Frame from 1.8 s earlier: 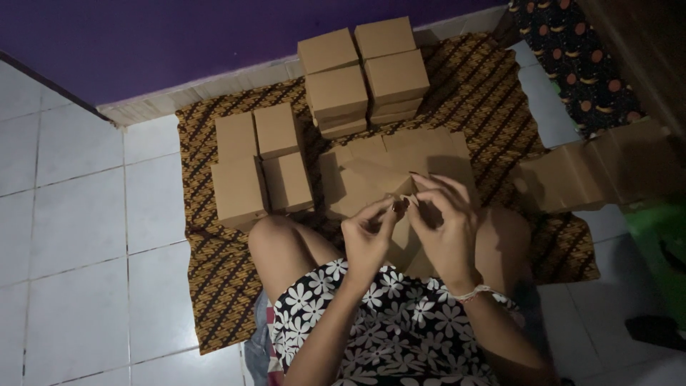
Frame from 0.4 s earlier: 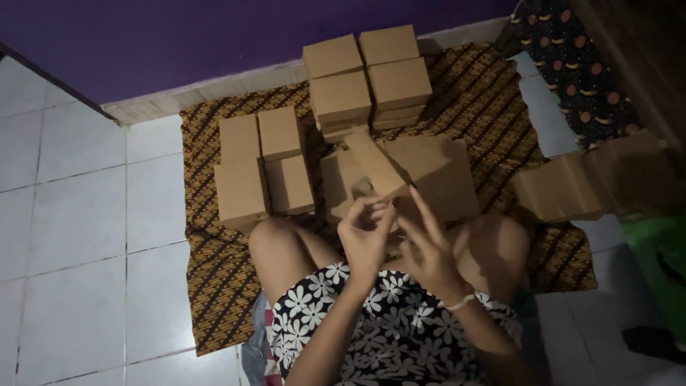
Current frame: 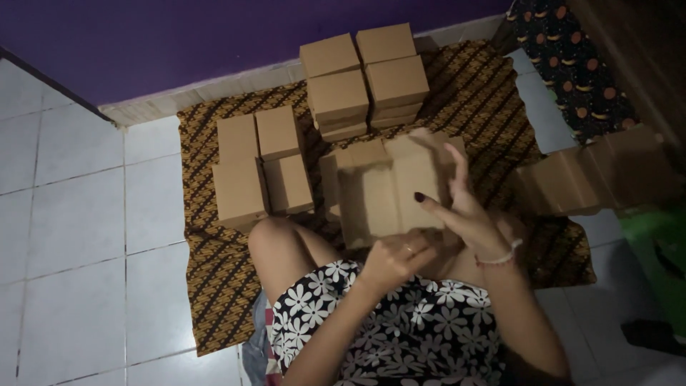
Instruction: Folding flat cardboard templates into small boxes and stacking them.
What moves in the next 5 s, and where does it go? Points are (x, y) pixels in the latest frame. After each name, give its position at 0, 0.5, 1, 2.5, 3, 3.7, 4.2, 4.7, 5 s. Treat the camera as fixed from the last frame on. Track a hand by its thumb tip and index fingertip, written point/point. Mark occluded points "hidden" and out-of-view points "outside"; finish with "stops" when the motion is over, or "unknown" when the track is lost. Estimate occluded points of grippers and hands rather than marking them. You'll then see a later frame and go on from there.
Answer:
brown cardboard box with hinged lid: (391, 193) (399, 185) (407, 235) (405, 225) (403, 221) (401, 213) (400, 212) (397, 210) (393, 207)
left hand: (434, 239)/(434, 243) (410, 199)/(407, 187) (407, 217)/(408, 223) (419, 218)/(423, 223) (424, 223)/(423, 219) (420, 222)/(419, 217) (420, 221)/(419, 217) (417, 220)/(415, 213) (419, 216)/(415, 212)
right hand: (417, 199)/(444, 141) (418, 218)/(457, 161) (422, 225)/(423, 200) (433, 210)/(434, 208) (428, 206)/(430, 206) (431, 205)/(436, 207) (430, 207)/(434, 207) (423, 204)/(434, 207) (422, 205)/(429, 205)

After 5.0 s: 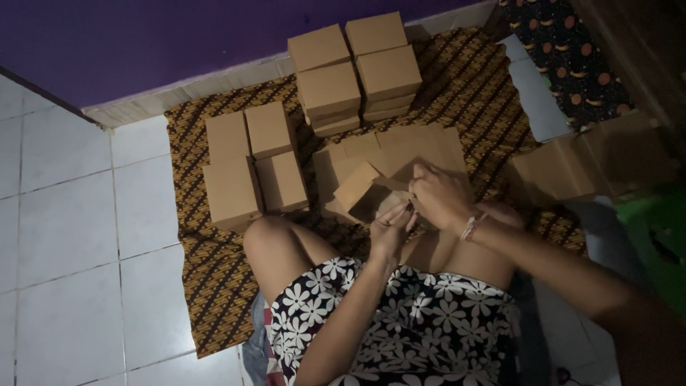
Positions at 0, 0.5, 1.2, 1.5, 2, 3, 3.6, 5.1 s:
brown cardboard box with hinged lid: (384, 200) (380, 195) (380, 192) (379, 184) (379, 178) (394, 149) (389, 151) (381, 183)
left hand: (410, 208)/(406, 204) (402, 206)/(400, 201) (404, 205)/(399, 197) (402, 202)/(395, 195) (399, 201)/(402, 197) (410, 210)/(413, 208) (410, 210)/(412, 212) (402, 207)/(406, 197)
right hand: (412, 197)/(420, 196) (413, 193)/(419, 194) (414, 187)/(417, 184) (417, 182)/(419, 178) (423, 174)/(420, 176) (457, 186)/(457, 194) (445, 193)/(448, 191) (414, 196)/(421, 190)

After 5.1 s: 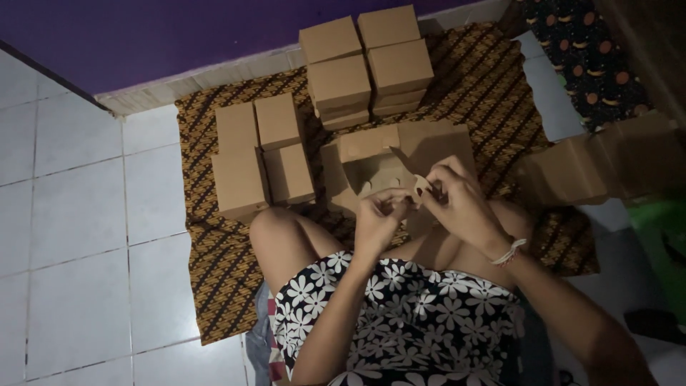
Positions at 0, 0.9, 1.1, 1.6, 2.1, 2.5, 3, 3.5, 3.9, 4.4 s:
brown cardboard box with hinged lid: (390, 180) (387, 182) (385, 182) (383, 176) (391, 189) (387, 200) (383, 213) (390, 220) (390, 215) (393, 191)
left hand: (411, 205)/(415, 196) (410, 206)/(410, 194) (408, 207)/(408, 195) (405, 201)/(402, 190) (403, 195)/(404, 187) (393, 189)/(396, 183) (401, 186)/(403, 183) (389, 187)/(388, 181) (378, 179)/(371, 164) (311, 228)/(319, 209)
right hand: (423, 194)/(431, 189) (424, 195)/(431, 193) (425, 189)/(431, 193) (418, 184)/(419, 193) (413, 179)/(415, 181) (397, 206)/(400, 177) (410, 196)/(421, 168) (404, 201)/(412, 173) (425, 210)/(415, 170) (460, 171)/(457, 139)

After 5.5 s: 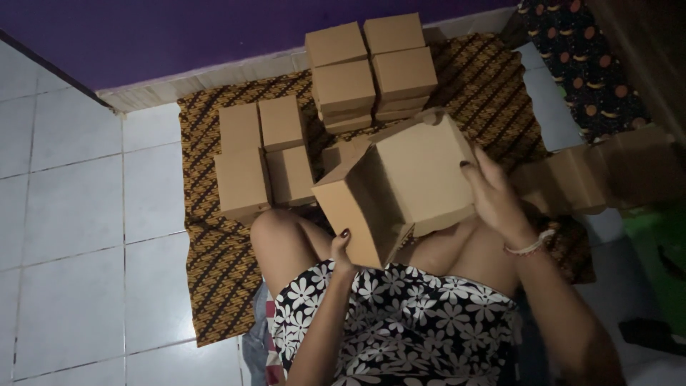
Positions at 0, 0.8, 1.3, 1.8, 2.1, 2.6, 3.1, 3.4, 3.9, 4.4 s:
brown cardboard box with hinged lid: (392, 189) (382, 189) (383, 182) (382, 188) (382, 187) (379, 174) (360, 192) (358, 191) (358, 186) (359, 183)
left hand: (357, 231)/(354, 226) (358, 227)/(355, 220) (356, 230)/(352, 222) (358, 231)/(344, 216) (348, 227)/(348, 217) (353, 218)/(356, 212) (348, 212)/(349, 201) (357, 201)/(358, 192) (345, 193)/(339, 183) (344, 212)/(367, 197)
right hand: (462, 168)/(465, 141) (427, 209)/(422, 131) (450, 186)/(444, 111) (448, 199)/(437, 141) (450, 203)/(440, 137) (429, 198)/(450, 134) (421, 223)/(399, 180) (413, 222)/(388, 176) (413, 221)/(403, 157) (391, 220)/(385, 174)

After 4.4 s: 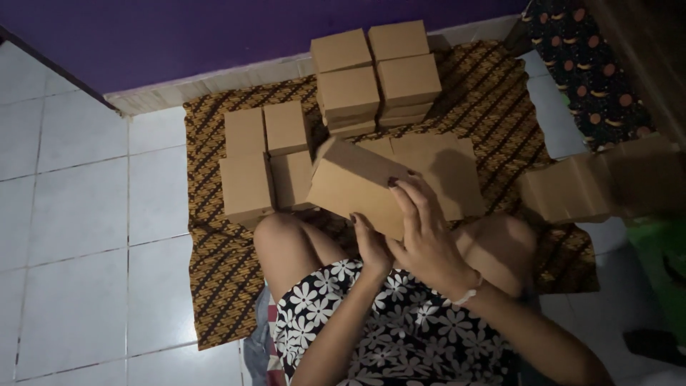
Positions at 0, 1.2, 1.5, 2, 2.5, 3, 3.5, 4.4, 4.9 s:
brown cardboard box with hinged lid: (362, 189) (331, 194) (293, 109) (239, 110) (241, 129) (237, 125) stops
flat brown cardboard template: (415, 164) (415, 164) (415, 164) (415, 164) (415, 164) (415, 164) (415, 164) (415, 164) (401, 185)
left hand: (347, 217)/(369, 202) (313, 228)/(290, 225) (282, 236)/(262, 227) (294, 226)/(272, 224) (297, 226)/(274, 223) (293, 231)/(270, 227) (294, 236)/(272, 233) stops
right hand: (394, 226)/(389, 181) (343, 201)/(376, 182) (298, 116)/(330, 106) (245, 107)/(265, 92) (250, 124)/(264, 109) (270, 134)/(273, 108) (362, 229)/(366, 196) (374, 232)/(367, 210) (398, 223)/(378, 199)

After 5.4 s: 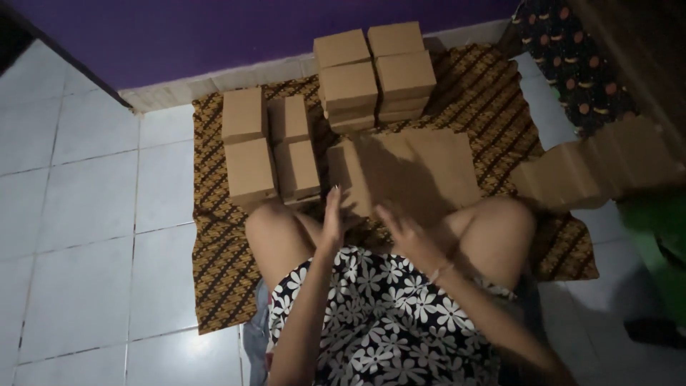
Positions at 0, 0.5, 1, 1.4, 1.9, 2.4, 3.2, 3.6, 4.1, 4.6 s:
flat brown cardboard template: (397, 182) (379, 198) (383, 189) (394, 192) (398, 198) (389, 172) (389, 197) (378, 220) (409, 231) (415, 209)
left hand: (343, 190)/(337, 183) (344, 216)/(350, 181) (350, 211)/(364, 194) (357, 190)/(332, 172) (354, 201)/(356, 210) (378, 191)/(378, 195) (377, 186)/(361, 160) (373, 201)/(328, 180) (361, 217)/(342, 187) (396, 231)/(406, 218)
right hand: (392, 231)/(377, 205) (409, 226)/(408, 187) (430, 181)/(420, 169) (431, 182)/(421, 174) (417, 203)/(407, 199) (428, 183)/(423, 174) (425, 210)/(420, 204) (404, 228)/(398, 222) (376, 275)/(372, 263) (406, 215)/(386, 203)

